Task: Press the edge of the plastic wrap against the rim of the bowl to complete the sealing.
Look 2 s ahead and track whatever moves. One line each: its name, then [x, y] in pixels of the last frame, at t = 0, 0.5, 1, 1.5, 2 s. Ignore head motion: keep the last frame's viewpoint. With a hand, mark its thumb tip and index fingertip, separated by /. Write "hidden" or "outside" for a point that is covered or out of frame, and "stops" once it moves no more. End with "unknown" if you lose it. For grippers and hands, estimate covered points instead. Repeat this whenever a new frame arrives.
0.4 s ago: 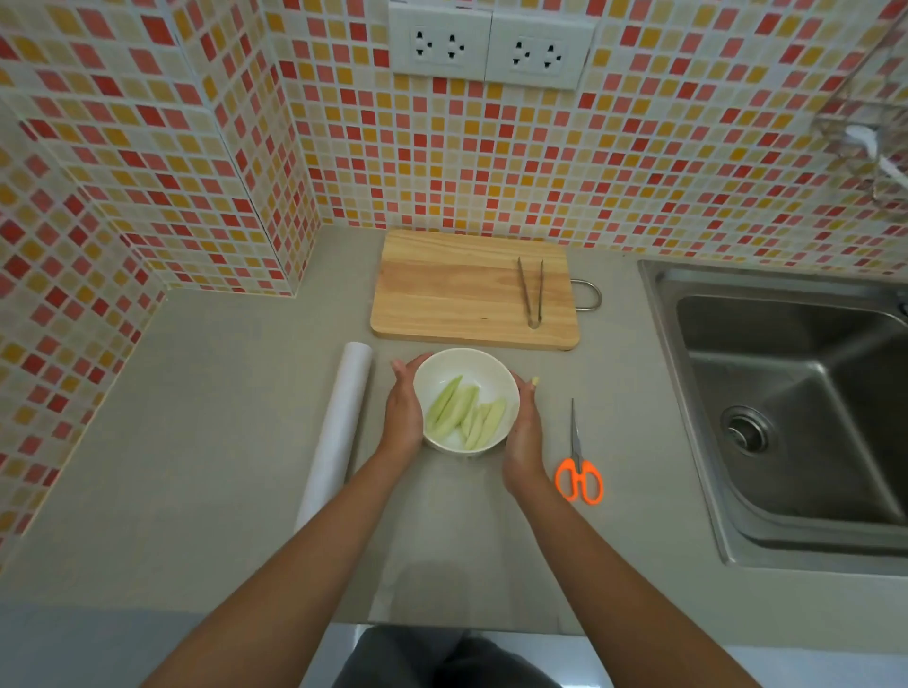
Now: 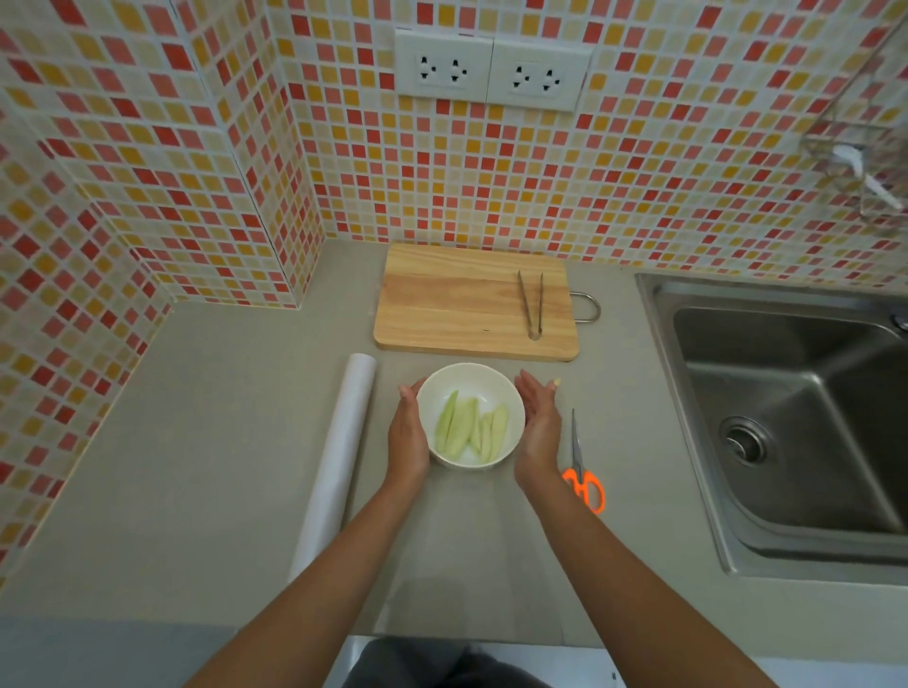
left hand: [403, 383]/[435, 379] [410, 382]/[430, 371] [413, 378]/[439, 373] [414, 402]/[437, 394] [413, 387]/[441, 376]
right hand: [546, 381]/[513, 376] [526, 400]/[499, 384] [552, 426]/[518, 408] [528, 405]/[497, 400] [527, 403]/[506, 397]

